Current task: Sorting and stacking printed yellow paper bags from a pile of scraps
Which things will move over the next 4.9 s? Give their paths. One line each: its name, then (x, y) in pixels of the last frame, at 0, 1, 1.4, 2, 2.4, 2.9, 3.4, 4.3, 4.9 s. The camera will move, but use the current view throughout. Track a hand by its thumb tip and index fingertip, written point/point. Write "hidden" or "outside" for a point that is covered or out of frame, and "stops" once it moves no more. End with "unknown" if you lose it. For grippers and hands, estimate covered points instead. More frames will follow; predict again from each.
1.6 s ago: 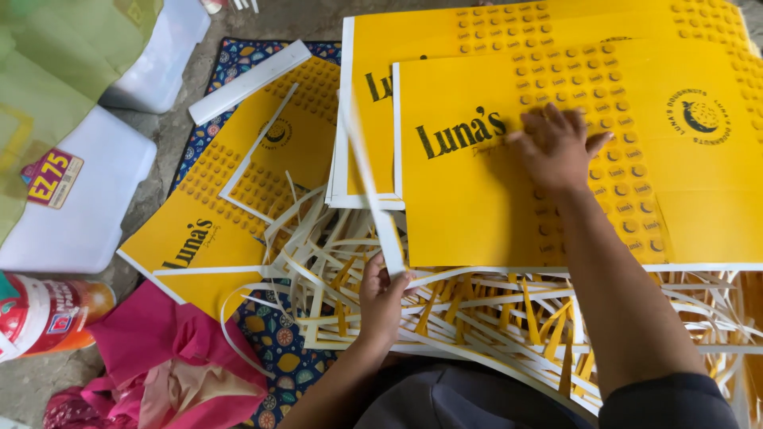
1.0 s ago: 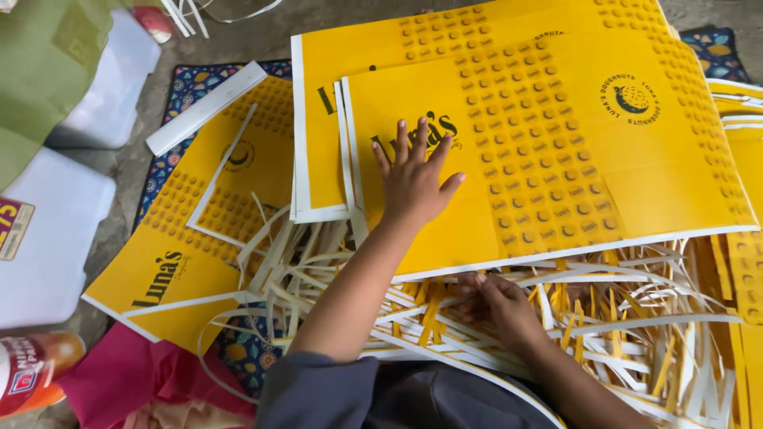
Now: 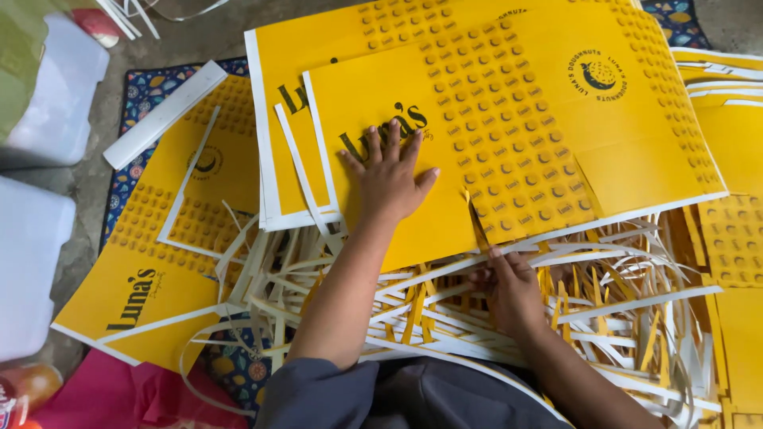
yellow Luna's paper bag sheet: (525, 133) (486, 169) (481, 165) (477, 168) (430, 173) (427, 172) (404, 168) (401, 165) (408, 159)
white paper trim strip: (491, 253) (520, 275) (510, 280) (539, 284) (565, 303) (555, 310) (571, 339) (562, 376) (580, 319)
left hand: (432, 169)/(418, 133) (423, 189)/(404, 143) (501, 153)/(477, 111) (494, 157)/(473, 114) (431, 168)/(419, 122) (521, 154)/(490, 109) (485, 161)/(467, 114) (475, 170)/(466, 119) (471, 176)/(465, 129)
right hand: (494, 251)/(490, 264) (519, 266)/(514, 285) (510, 277)/(498, 292) (543, 284)/(516, 297) (572, 299)/(563, 310) (555, 304)/(541, 319) (635, 324)/(601, 327) (577, 370)/(574, 396) (589, 305)/(583, 318)

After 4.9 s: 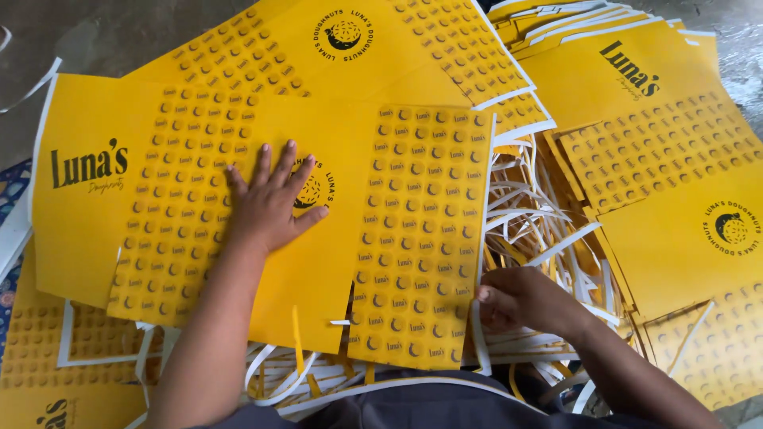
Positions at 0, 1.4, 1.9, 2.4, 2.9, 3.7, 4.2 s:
yellow Luna's paper bag sheet: (250, 214) (254, 212) (257, 206) (258, 202) (285, 165) (452, 114) (712, 187)
white paper trim strip: (479, 304) (489, 241) (504, 225) (524, 228) (559, 202) (750, 324) hidden
left hand: (327, 206)/(310, 158) (329, 208)/(314, 160) (331, 212)/(319, 162) (341, 172)/(313, 130) (375, 266)/(359, 194) (414, 221)/(431, 198) (623, 218)/(639, 214)
right hand: (474, 294)/(478, 305) (482, 207)/(479, 227) (502, 195)/(506, 211) (523, 226)/(538, 192) (544, 251)/(531, 235) (688, 218)/(682, 212) (748, 396)/(743, 396)

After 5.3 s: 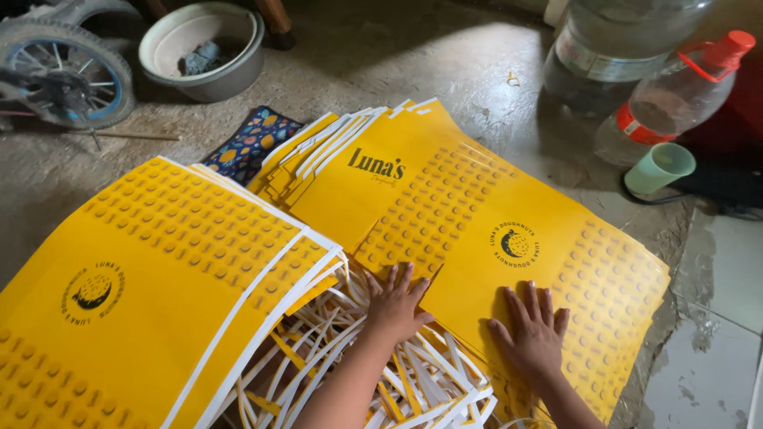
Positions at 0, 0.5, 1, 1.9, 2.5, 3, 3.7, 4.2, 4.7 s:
yellow Luna's paper bag sheet: (471, 226) (449, 237) (354, 265) hidden hidden hidden hidden hidden hidden
yellow Luna's paper bag sheet: (54, 334) (54, 334) outside outside outside outside outside outside outside
white paper trim strip: (232, 316) (232, 316) (186, 410) outside outside outside outside outside outside
left hand: (434, 313)/(427, 277) (348, 384)/(337, 342) outside outside outside outside outside outside outside
right hand: (491, 318)/(507, 289) (469, 342)/(482, 318) (368, 298)/(360, 278) outside outside outside outside outside outside

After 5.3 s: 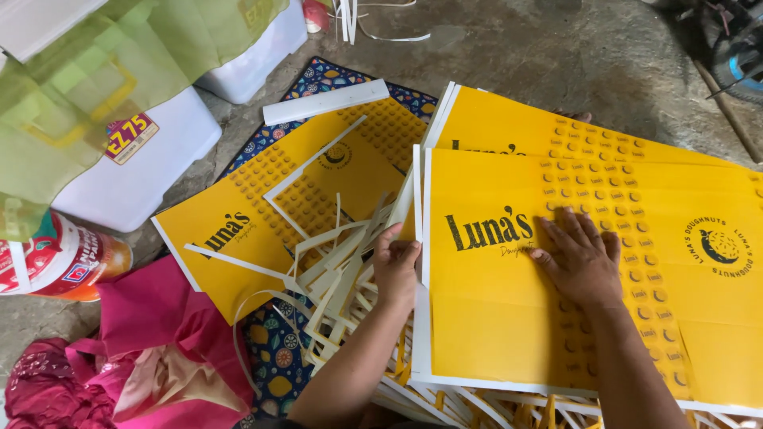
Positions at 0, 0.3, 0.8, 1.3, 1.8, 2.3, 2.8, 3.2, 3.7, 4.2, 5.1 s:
yellow Luna's paper bag sheet: (653, 276) (652, 277) (651, 274) (649, 273) (654, 276) (654, 271) (658, 269) (667, 263) (670, 243) (676, 246) (682, 261)
white paper trim strip: (422, 280) (425, 282) (419, 297) (421, 311) (414, 324) (417, 325) (418, 327) (424, 305) (427, 277) (424, 283) (553, 333)
left hand: (416, 243)/(401, 226) (417, 244)/(402, 234) (419, 280)/(397, 259) (424, 303)/(423, 307) (411, 309)/(400, 318) (424, 346)/(416, 308) (422, 346)/(412, 312) (430, 321)/(430, 320) (427, 286)/(426, 293) (422, 294)/(421, 301) (570, 262)/(575, 236)
right hand: (534, 252)/(541, 219) (533, 251)/(541, 217) (534, 251)/(542, 219) (531, 245)/(543, 216) (533, 245)/(545, 217) (538, 235)/(551, 209) (537, 233)/(552, 208) (520, 238)/(530, 212) (503, 233)/(520, 204) (506, 230)/(523, 204) (562, 342)/(528, 345)

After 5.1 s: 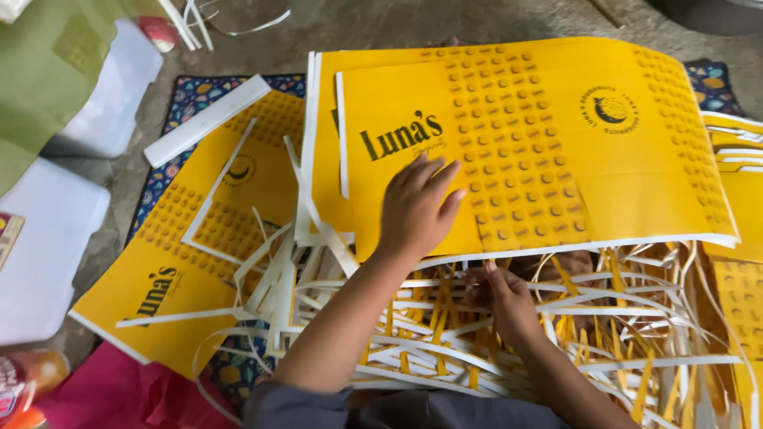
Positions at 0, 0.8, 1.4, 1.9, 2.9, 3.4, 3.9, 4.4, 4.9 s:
yellow Luna's paper bag sheet: (554, 149) (563, 150) (534, 184) (529, 174) (530, 198) (507, 202) (521, 206) (532, 192) (521, 188)
white paper trim strip: (489, 256) (505, 268) (563, 295) (549, 311) (651, 365) outside outside outside (654, 400)
left hand: (461, 190)/(457, 164) (490, 173)/(478, 139) (528, 176)/(514, 137) (573, 177)/(552, 136) (559, 202)/(551, 156) (505, 209)/(508, 174) (582, 197)/(545, 146) (581, 199)/(551, 146) (574, 195)/(547, 149)
right hand: (491, 263)/(466, 277) (507, 268)/(491, 281) (567, 294)/(558, 304) (549, 311)/(546, 328) (652, 365)/(639, 376) (731, 427)/(704, 421) outside outside (652, 379)/(645, 406)

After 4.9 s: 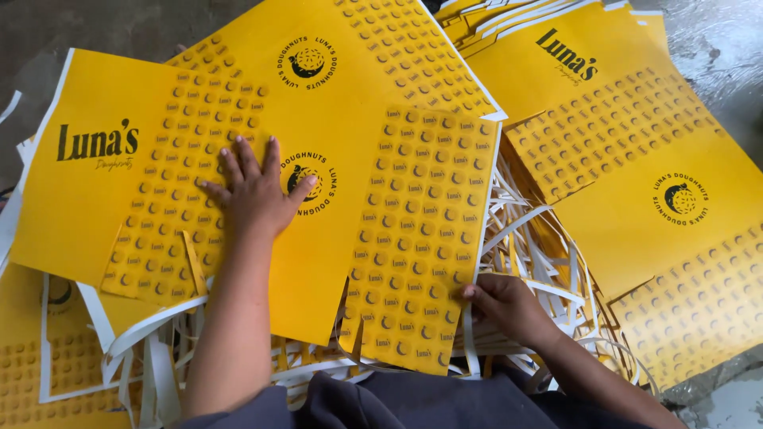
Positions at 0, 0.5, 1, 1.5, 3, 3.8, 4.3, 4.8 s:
yellow Luna's paper bag sheet: (253, 197) (250, 199) (255, 198) (256, 201) (258, 197) (249, 174) (409, 131) (645, 156)
white paper trim strip: (469, 304) (473, 293) (471, 259) (476, 262) (478, 231) (545, 153) (560, 190) (573, 222)
left hand: (310, 172)/(270, 139) (310, 171)/(270, 139) (311, 170)/(269, 138) (312, 171)/(271, 138) (310, 170)/(270, 138) (374, 270)/(337, 210) (455, 241)/(466, 188) (548, 238)/(554, 208)
right hand: (459, 289)/(467, 312) (478, 289)/(472, 297) (468, 230)/(471, 250) (478, 242)/(479, 261) (497, 156)/(495, 151) (542, 175)/(536, 160) (634, 229)/(633, 221) (697, 355)/(710, 353)

